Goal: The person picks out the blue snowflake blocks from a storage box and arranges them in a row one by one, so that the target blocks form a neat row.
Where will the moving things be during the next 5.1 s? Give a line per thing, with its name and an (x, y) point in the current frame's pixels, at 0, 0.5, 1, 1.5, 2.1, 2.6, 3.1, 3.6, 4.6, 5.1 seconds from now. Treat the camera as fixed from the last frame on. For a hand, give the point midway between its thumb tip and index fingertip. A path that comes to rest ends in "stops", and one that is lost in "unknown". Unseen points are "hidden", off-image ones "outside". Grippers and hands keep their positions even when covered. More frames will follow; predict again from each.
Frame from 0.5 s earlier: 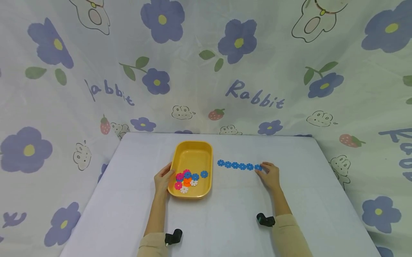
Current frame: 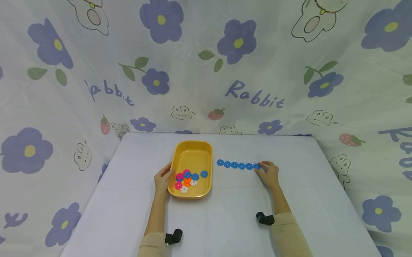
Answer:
blue snowflake block: (187, 176) (187, 176) (187, 176) (187, 176) (187, 176) (187, 176) (187, 176) (183, 175) (186, 166) (184, 167)
right hand: (255, 168) (256, 167) (251, 167) (221, 165) (185, 167) (184, 169) (182, 172) (178, 176) (181, 165) (178, 167)

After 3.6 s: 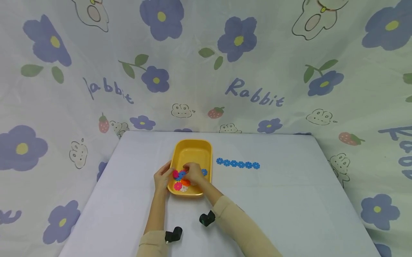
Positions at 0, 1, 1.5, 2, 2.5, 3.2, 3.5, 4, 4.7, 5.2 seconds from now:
blue snowflake block: (183, 173) (185, 164) (183, 165) (190, 161) (203, 157) (235, 158) (249, 159) (268, 163) (269, 165) (267, 167)
right hand: (177, 175) (181, 163) (177, 165) (184, 161) (198, 157) (231, 160) (245, 160) (265, 163) (266, 166) (265, 168)

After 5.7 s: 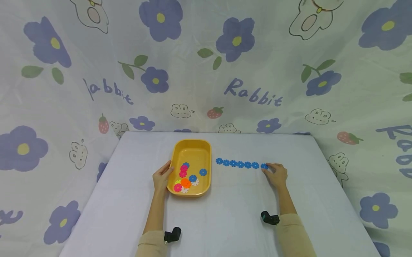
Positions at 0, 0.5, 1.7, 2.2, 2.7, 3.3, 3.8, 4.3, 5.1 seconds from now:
right hand: (263, 168) (264, 169) (263, 166) (231, 161) (203, 162) (183, 165) (182, 167) (178, 172) (177, 174)

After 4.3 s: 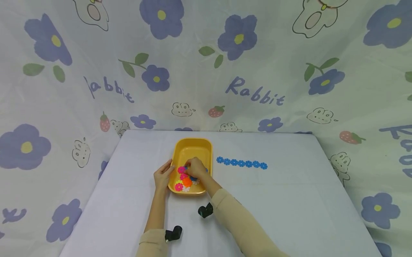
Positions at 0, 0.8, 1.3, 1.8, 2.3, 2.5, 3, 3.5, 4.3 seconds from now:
blue snowflake block: (185, 168) (184, 171) (180, 171) (181, 173) (181, 163) (184, 161) (198, 158) (230, 155) (271, 160)
right hand: (179, 171) (178, 173) (176, 174) (176, 176) (175, 164) (178, 161) (193, 159) (225, 157) (268, 162)

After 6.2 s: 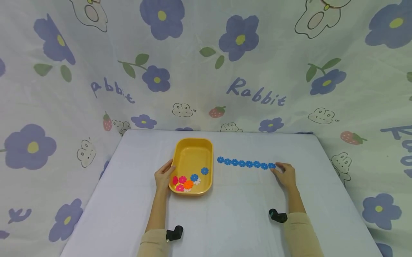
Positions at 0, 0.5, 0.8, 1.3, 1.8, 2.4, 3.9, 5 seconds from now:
blue snowflake block: (205, 171) (205, 171) (205, 171) (205, 171) (205, 171) (205, 171) (194, 167) (182, 173)
right hand: (273, 168) (272, 169) (272, 169) (273, 169) (275, 167) (240, 159) (190, 167) (176, 174)

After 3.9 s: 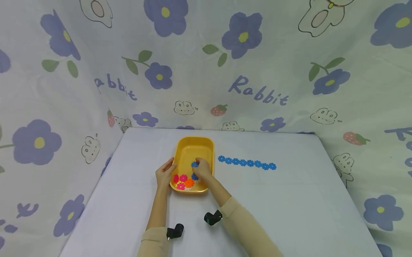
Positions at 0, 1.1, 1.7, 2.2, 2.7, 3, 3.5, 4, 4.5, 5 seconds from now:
blue snowflake block: (195, 165) (183, 171) (181, 168) (185, 162) (198, 159) (212, 156) (237, 154) (266, 158) (285, 164) (284, 169)
right hand: (190, 165) (177, 171) (176, 167) (180, 163) (192, 160) (207, 157) (233, 156) (264, 159) (283, 165) (283, 170)

